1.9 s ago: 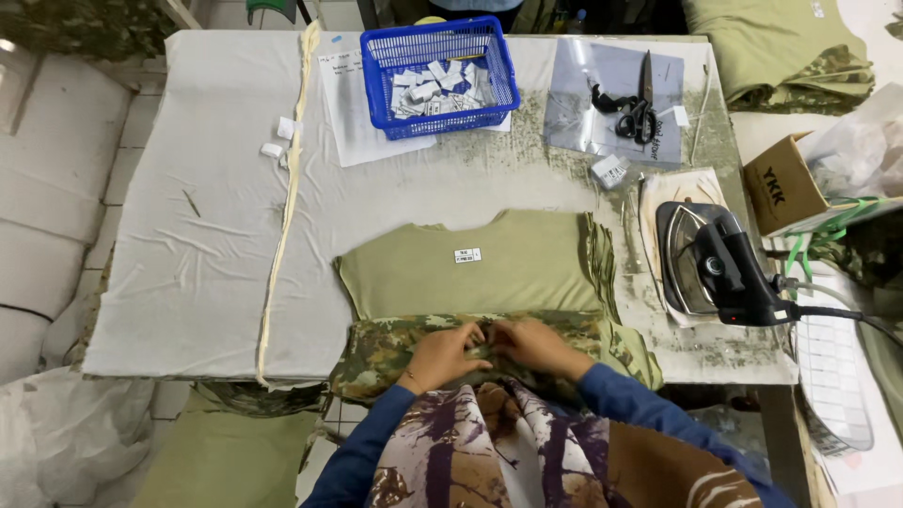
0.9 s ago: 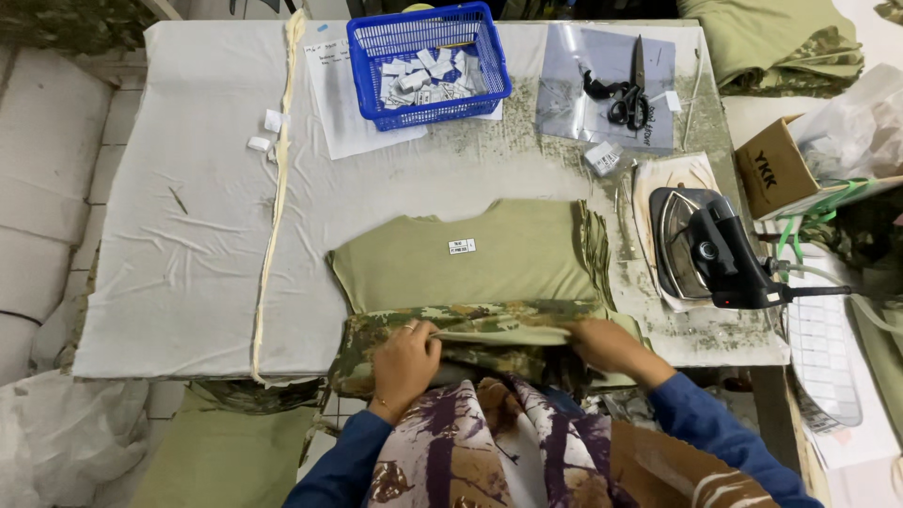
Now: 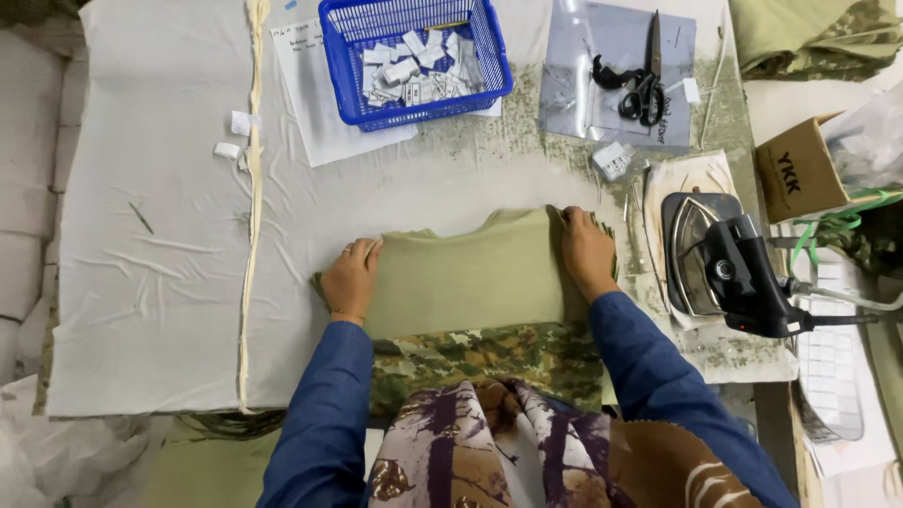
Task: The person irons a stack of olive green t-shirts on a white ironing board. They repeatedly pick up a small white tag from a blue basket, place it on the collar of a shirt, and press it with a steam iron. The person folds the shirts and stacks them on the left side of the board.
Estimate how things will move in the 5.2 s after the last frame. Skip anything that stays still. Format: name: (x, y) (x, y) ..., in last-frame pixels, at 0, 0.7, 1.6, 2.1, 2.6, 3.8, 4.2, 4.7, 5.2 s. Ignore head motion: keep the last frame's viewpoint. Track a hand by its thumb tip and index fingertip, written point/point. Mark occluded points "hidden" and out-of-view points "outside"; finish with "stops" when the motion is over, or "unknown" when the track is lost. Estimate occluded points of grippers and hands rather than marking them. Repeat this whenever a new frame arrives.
black steam iron: (734, 274) (734, 274) (734, 274) (734, 274) (739, 273) (714, 250) (746, 268) stops
small white tag: hidden (614, 153) (460, 277) (461, 267) stops
left hand: (381, 255)/(371, 254) (406, 271)/(386, 242) (459, 285)/(446, 288) (448, 287)/(399, 253) (403, 274)/(364, 256) (354, 282)/(338, 268) (420, 301)/(397, 283) (482, 387)/(471, 386) (489, 397)/(479, 393)
right hand: (573, 236)/(570, 222) (619, 153)/(623, 145) (471, 279)/(472, 270) (477, 274)/(497, 269) (654, 215)/(714, 208) (694, 207)/(730, 208) (590, 283)/(599, 266) (501, 378)/(513, 375) (517, 397)/(511, 380)

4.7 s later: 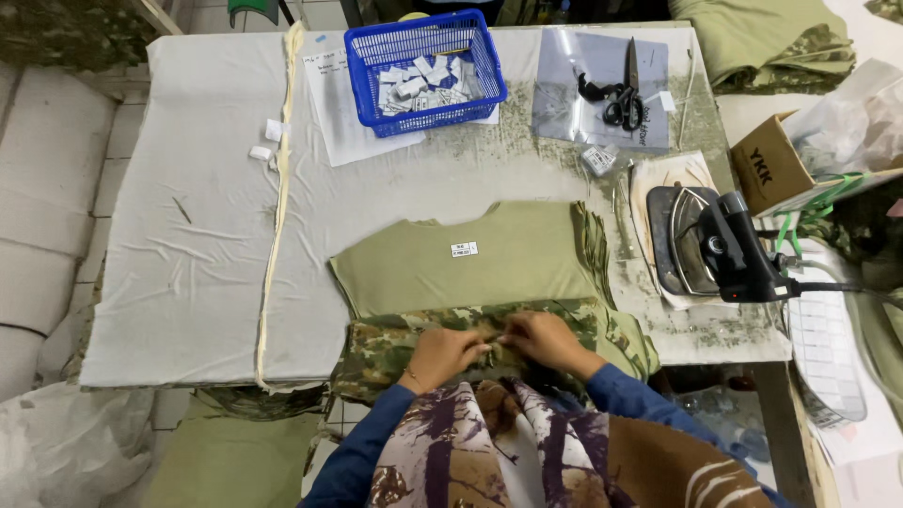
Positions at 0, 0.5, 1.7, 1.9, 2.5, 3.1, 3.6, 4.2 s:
olive and camouflage t-shirt: (480, 339) (480, 334) (472, 267) (467, 266) stops
small white tag: hidden hidden hidden hidden (597, 162) (517, 210) (469, 258) (463, 247)
left hand: (485, 356)/(475, 357) (491, 370)/(483, 367) (400, 237)/(388, 238) (390, 226)/(378, 230) (417, 250)/(396, 225) (462, 252)/(460, 246) (466, 267)/(459, 264) (452, 259)/(410, 233)
right hand: (502, 347)/(513, 346) (519, 374)/(513, 357) (556, 202)/(559, 199) (555, 203)/(564, 194) (595, 167)/(606, 160) (519, 222)/(525, 208) (472, 264)/(474, 266) (476, 252)/(497, 245)

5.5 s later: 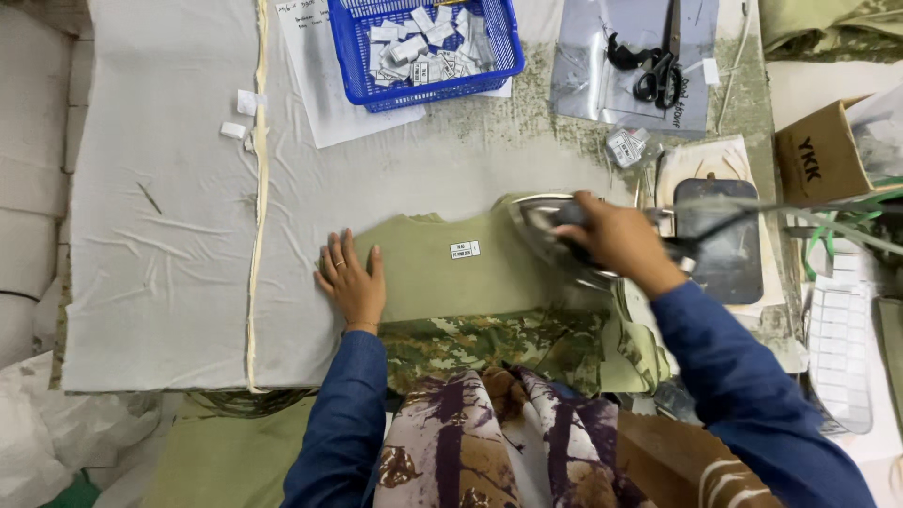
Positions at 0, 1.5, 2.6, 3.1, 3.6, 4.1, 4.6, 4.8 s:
black steam iron: (581, 240) (753, 266) stops
olive and camouflage t-shirt: hidden (480, 345) (485, 343) (483, 347) (485, 347) (487, 339) (473, 341) (470, 281)
left hand: (377, 259)/(349, 242) (483, 381)/(475, 369) (456, 373)/(460, 363) (501, 377)/(494, 368) (508, 392)/(495, 371) (487, 364)/(490, 345) (397, 356)/(390, 343) (365, 295)/(364, 285)
right hand: (559, 244)/(577, 212) (504, 366)/(507, 360) (544, 365)/(544, 366) (527, 374)/(534, 374) (540, 379)/(532, 363) (521, 353)/(519, 346) (558, 343)/(557, 321) (585, 258)/(585, 251)

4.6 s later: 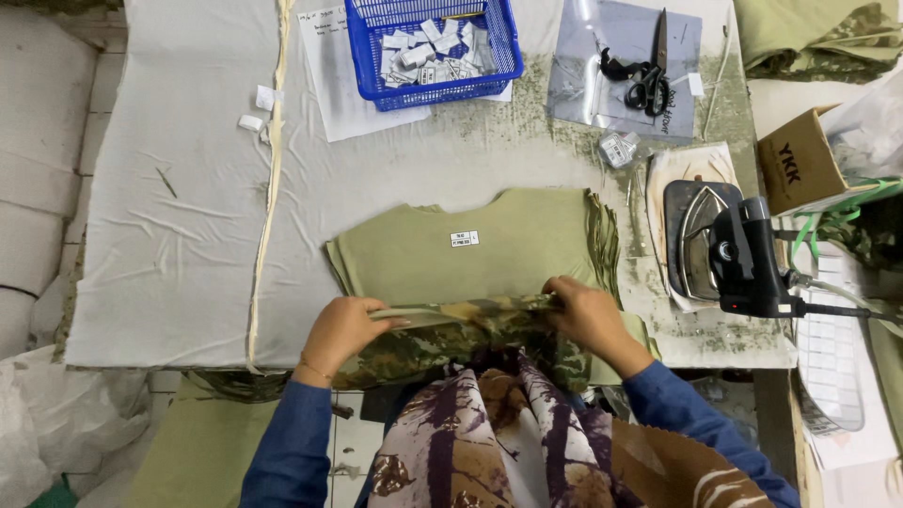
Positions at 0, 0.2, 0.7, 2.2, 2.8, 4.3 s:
olive and camouflage t-shirt: (468, 322) (466, 264) (472, 253) (463, 252) stops
small white tag: hidden hidden hidden (615, 139) (469, 244) (459, 236)
left hand: (395, 325)/(389, 317) (366, 271)/(365, 262) (394, 224)/(382, 231) (438, 262)/(425, 232) (425, 245)/(408, 216) (383, 249)/(356, 230)
right hand: (551, 323)/(550, 301) (576, 241)/(577, 237) (569, 208)/(566, 207) (615, 147)/(620, 139) (479, 253)/(482, 244) (739, 205)/(769, 215)

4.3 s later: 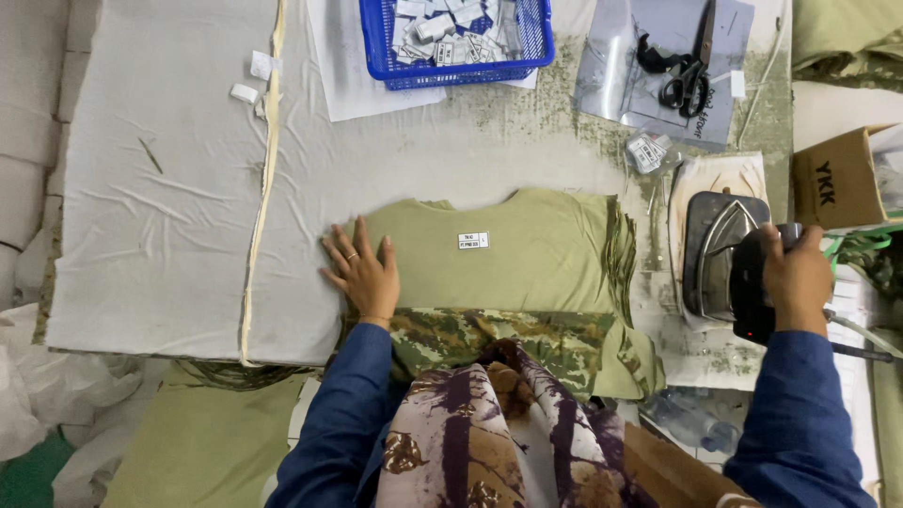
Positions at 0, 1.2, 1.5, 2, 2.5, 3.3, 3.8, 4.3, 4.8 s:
left hand: (388, 249)/(359, 226) (448, 316)/(457, 308) (483, 352)/(484, 342) (484, 381)/(477, 371) (483, 377)/(475, 367) (466, 382)/(460, 379) (459, 365)/(460, 358) (469, 346)/(461, 343) (453, 327)/(454, 318)
right hand: (772, 230)/(802, 243) (728, 247)/(797, 232) (497, 369)/(499, 356) (523, 408)/(519, 407) (506, 381)/(506, 376) (517, 381)/(526, 379) (516, 382)/(525, 372) (520, 367)/(535, 355) (491, 347)/(488, 346)

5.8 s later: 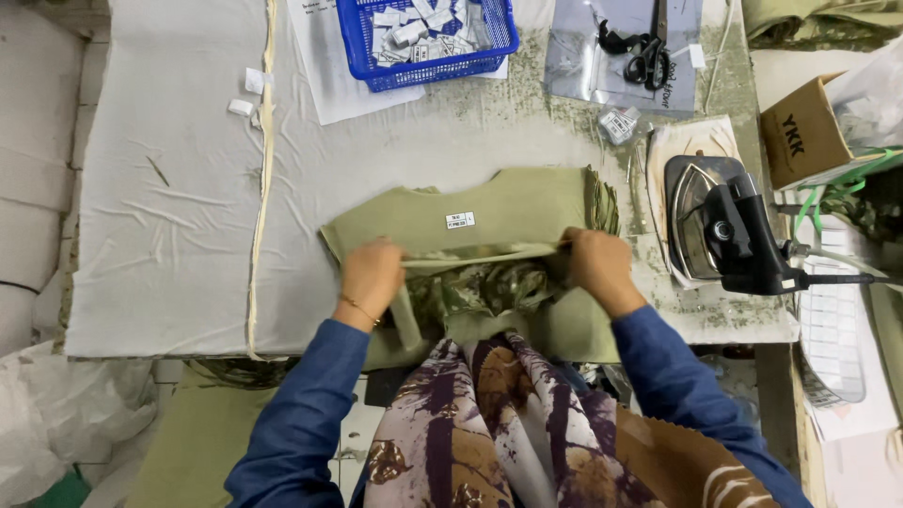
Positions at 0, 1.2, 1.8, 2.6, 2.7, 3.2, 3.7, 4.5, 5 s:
olive and camouflage t-shirt: (480, 265) (467, 214) stops
small white tag: hidden hidden hidden hidden hidden (641, 104) (605, 119) (465, 215) (463, 219)
left hand: (401, 272)/(401, 270) (427, 216)/(421, 191) (414, 213)/(408, 208) (445, 234)/(430, 204) (446, 234)/(431, 203) (448, 234)/(432, 203) (450, 236)/(440, 212) (451, 230)/(406, 203) (452, 236)/(395, 196)
right hand: (579, 265)/(567, 253) (511, 226)/(512, 196) (613, 128)/(621, 119) (613, 133)/(615, 116) (615, 133)/(618, 117) (636, 92)/(636, 92) (602, 124)/(604, 117) (480, 225)/(482, 210) (481, 226)/(495, 209)

